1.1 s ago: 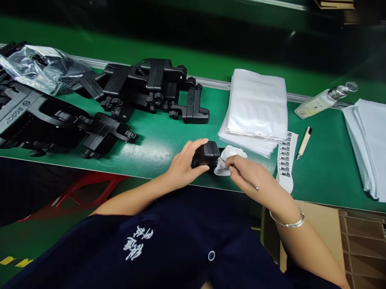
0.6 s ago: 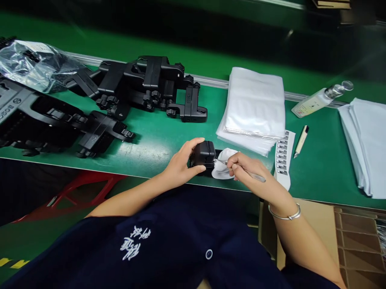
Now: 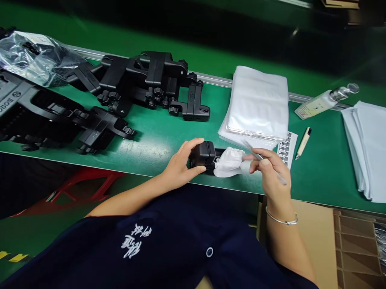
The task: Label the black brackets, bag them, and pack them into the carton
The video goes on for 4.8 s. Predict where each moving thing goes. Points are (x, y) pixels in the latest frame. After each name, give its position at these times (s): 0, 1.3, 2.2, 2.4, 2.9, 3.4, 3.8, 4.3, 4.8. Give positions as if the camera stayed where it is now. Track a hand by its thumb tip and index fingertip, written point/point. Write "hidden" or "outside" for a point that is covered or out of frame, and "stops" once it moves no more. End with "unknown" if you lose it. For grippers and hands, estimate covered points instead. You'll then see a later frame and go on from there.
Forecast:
black plastic bracket: (209, 157) (233, 160) (225, 166) (213, 165) (212, 163) (243, 183) (223, 171) (220, 165) (188, 131)
metal tweezers: (265, 162) (322, 162) stops
small white wiping cloth: (231, 162) (322, 151) stops
left hand: (204, 167)/(202, 141) (224, 166)/(215, 134) (211, 152)/(215, 162) (209, 146)/(213, 154) (212, 146)/(218, 154) unknown
right hand: (260, 159)/(252, 153) (259, 178)/(256, 155) (243, 167)/(240, 164) (216, 176)/(230, 165) (294, 177)/(294, 167) (263, 171)/(247, 179) (259, 160)/(235, 165) (244, 164)/(232, 167) (238, 156)/(229, 154)

